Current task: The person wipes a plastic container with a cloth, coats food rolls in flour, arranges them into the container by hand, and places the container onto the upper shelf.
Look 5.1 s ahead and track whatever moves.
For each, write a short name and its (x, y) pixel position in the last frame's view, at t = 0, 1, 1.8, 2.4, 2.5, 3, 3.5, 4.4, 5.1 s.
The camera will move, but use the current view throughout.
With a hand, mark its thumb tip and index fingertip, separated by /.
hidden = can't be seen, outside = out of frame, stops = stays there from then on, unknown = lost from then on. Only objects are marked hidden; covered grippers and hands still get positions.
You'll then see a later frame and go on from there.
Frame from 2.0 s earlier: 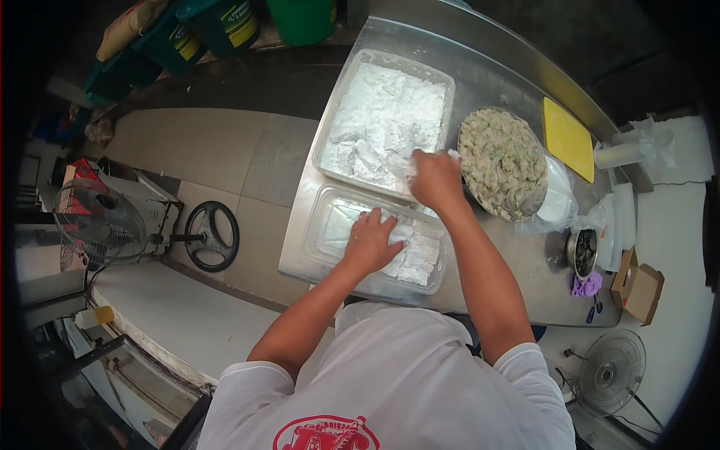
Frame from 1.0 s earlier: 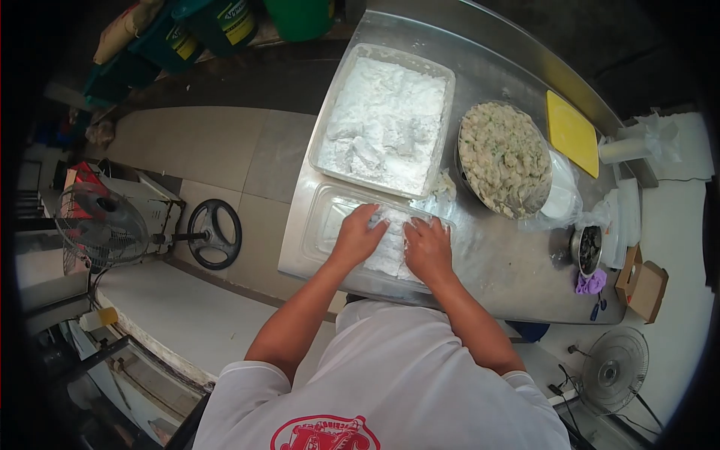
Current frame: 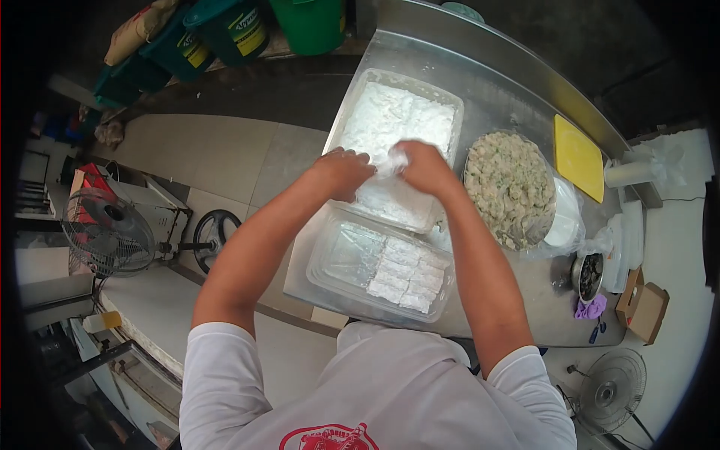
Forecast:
flour-coated roll: (369, 180) (375, 178) (375, 178) (381, 150) (384, 145) (384, 131) (366, 234) (351, 276) (352, 284)
flour-coated roll: (394, 161) (390, 145) (396, 143) (402, 145) (408, 128) (401, 134) (394, 210) (356, 259) (360, 272)
left hand: (349, 196)/(365, 173) (364, 189)/(364, 158) (377, 149)/(376, 132) (381, 164)/(373, 134) (378, 161)/(374, 135) (388, 143)/(380, 122) (373, 245)/(370, 222) (339, 258)/(343, 238) (348, 273)/(348, 251)
right hand: (397, 169)/(393, 150) (397, 154)/(392, 136) (403, 143)/(401, 121) (414, 150)/(400, 134) (412, 139)/(404, 122) (408, 143)/(400, 125) (399, 220)/(400, 194) (370, 261)/(361, 249) (370, 195)/(359, 178)

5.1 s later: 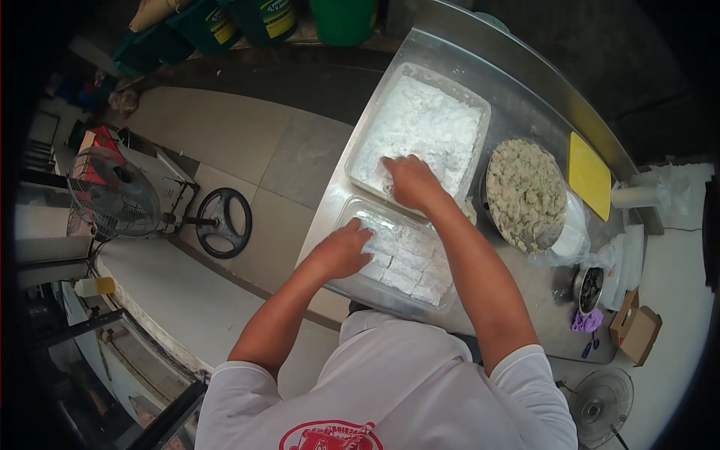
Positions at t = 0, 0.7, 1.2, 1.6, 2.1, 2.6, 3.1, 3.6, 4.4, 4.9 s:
flour-coated roll: hidden (386, 161) (374, 184) (383, 226) (376, 223) (385, 224) (390, 225) (393, 223) hidden hidden
flour-coated roll: (394, 172) (432, 161) (458, 173) (422, 233) (391, 234) (391, 237) (391, 237) (391, 237) hidden hidden
left hand: (367, 256)/(368, 235) (370, 165)/(374, 157) (376, 199)/(378, 180) (379, 234)/(382, 219) (365, 232)/(362, 208) (377, 224)/(370, 210) (384, 233)/(379, 216) (370, 240)/(372, 227) (480, 290)/(487, 270) (503, 300)/(507, 283)
right hand: (396, 182)/(387, 164) (437, 166)/(425, 145) (455, 180)/(458, 160) (423, 244)/(425, 227) (399, 239)/(393, 227) (420, 251)/(420, 239) (425, 271)/(418, 255) (445, 267)/(448, 259) (560, 262)/(561, 251) (674, 210)/(673, 207)

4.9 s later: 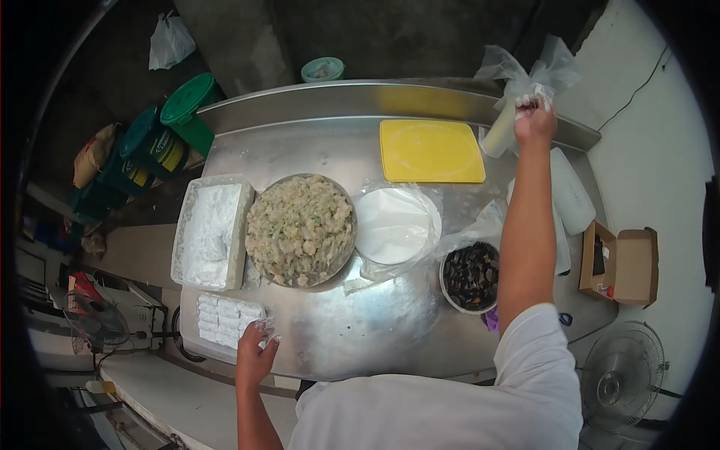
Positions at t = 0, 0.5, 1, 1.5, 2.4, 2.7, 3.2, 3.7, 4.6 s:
clear plastic sheet: (548, 73) (516, 131) (302, 270) (286, 309) (217, 332) (207, 331) (214, 332) (216, 330) (230, 326)
left hand: (276, 340)/(271, 323) (277, 339)/(276, 324) (316, 306)/(323, 297) (275, 324)/(280, 312) (196, 325)/(191, 309) (185, 327)/(173, 313) (191, 331)/(184, 315) (194, 333)/(181, 315) (216, 328)/(212, 311)
right hand: (539, 89)/(536, 87) (526, 168)/(519, 163) (329, 366)/(323, 355) (303, 323)/(296, 315) (208, 332)/(211, 320) (208, 313)/(206, 304) (218, 313)/(213, 296) (237, 309)/(234, 304) (260, 329)/(264, 307)

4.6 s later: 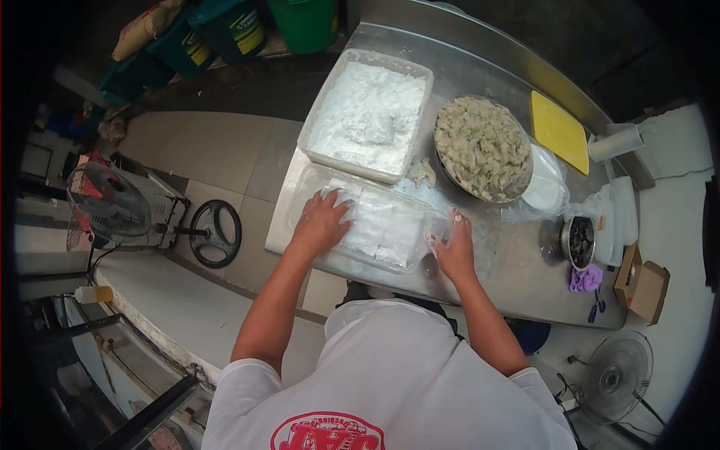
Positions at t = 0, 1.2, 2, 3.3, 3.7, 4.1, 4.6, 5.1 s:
clear plastic sheet: (377, 225) (365, 220) (366, 210) (385, 193) stops
flour-coated roll: hidden hidden hidden hidden (380, 81) (379, 100) (374, 99) (365, 99)
left hand: (350, 224)/(348, 203) (364, 240)/(375, 214) (329, 237)/(347, 204) (395, 157)/(406, 132) (377, 96)/(386, 75) (373, 117)/(385, 91) (367, 112)/(380, 89) (364, 109)/(363, 89)
right hand: (431, 234)/(447, 211) (419, 257)/(419, 244) (409, 260)/(412, 250) (411, 254)/(412, 248) (411, 255)/(411, 249) (412, 254)/(413, 248) (410, 260)/(410, 246) (416, 256)/(413, 242)

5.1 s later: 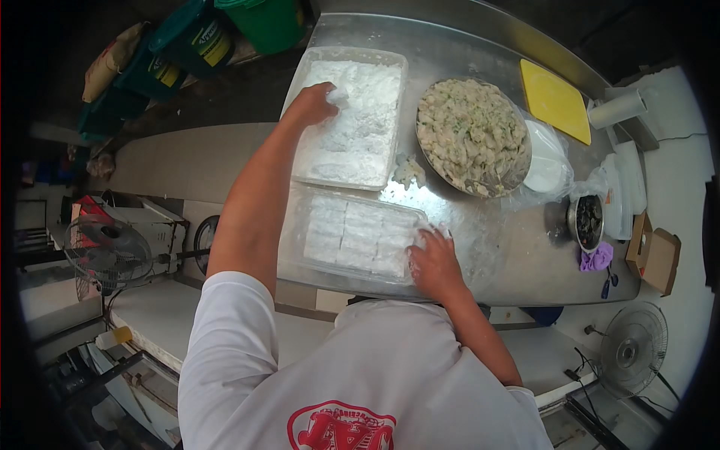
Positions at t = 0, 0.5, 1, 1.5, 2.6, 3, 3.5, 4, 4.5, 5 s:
flour-coated roll: (335, 101) (402, 256) (398, 268) (390, 272) stops
flour-coated roll: hidden hidden hidden hidden (346, 130) (342, 138) (385, 209) (403, 231) (397, 244) (397, 244)
left hand: (335, 113)/(332, 90) (390, 269)/(407, 245) (390, 277)/(404, 250) (391, 245)/(404, 221) (345, 145)/(348, 109) (341, 154)/(348, 115) (377, 228)/(399, 190) (390, 244)/(408, 222) (388, 253)/(387, 222) (381, 269)/(378, 233)
right hand: (413, 266)/(408, 253) (427, 255)/(430, 231) (429, 254)/(428, 235) (431, 253)/(428, 240) (428, 255)/(426, 242) (426, 259)/(425, 245) (429, 254)/(429, 235) (433, 253)/(433, 236) (383, 166)/(377, 151) (337, 168)/(321, 160)

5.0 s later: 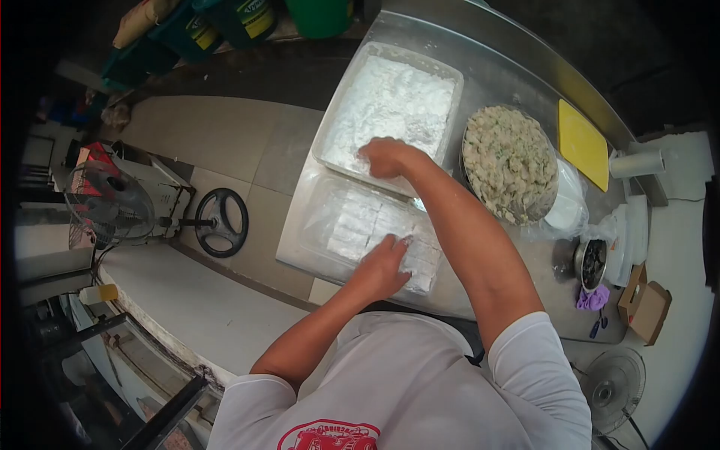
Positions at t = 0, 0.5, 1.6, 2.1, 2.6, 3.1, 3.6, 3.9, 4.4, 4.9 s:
flour-coated roll: (367, 157) (364, 158) (421, 215) (429, 228) stops
flour-coated roll: hidden hidden hidden hidden hidden (416, 143) (423, 138) (383, 123) (384, 135) (374, 154)
left hand: (405, 275)/(410, 239) (433, 259)/(435, 238) (424, 266)/(429, 242) (422, 236)/(417, 211) (418, 234)/(418, 219) (416, 152)/(419, 126) (407, 153)/(428, 130) (380, 138)/(387, 113) (386, 150)/(380, 118) (359, 162)/(370, 140)
right hand: (378, 167)/(361, 156) (382, 164)/(356, 156) (435, 225)/(420, 211) (447, 241)/(441, 228) (447, 244)/(445, 230) (428, 200)/(428, 181) (440, 203)/(433, 186) (424, 157)/(415, 133) (392, 178)/(394, 153) (389, 177)/(387, 151)

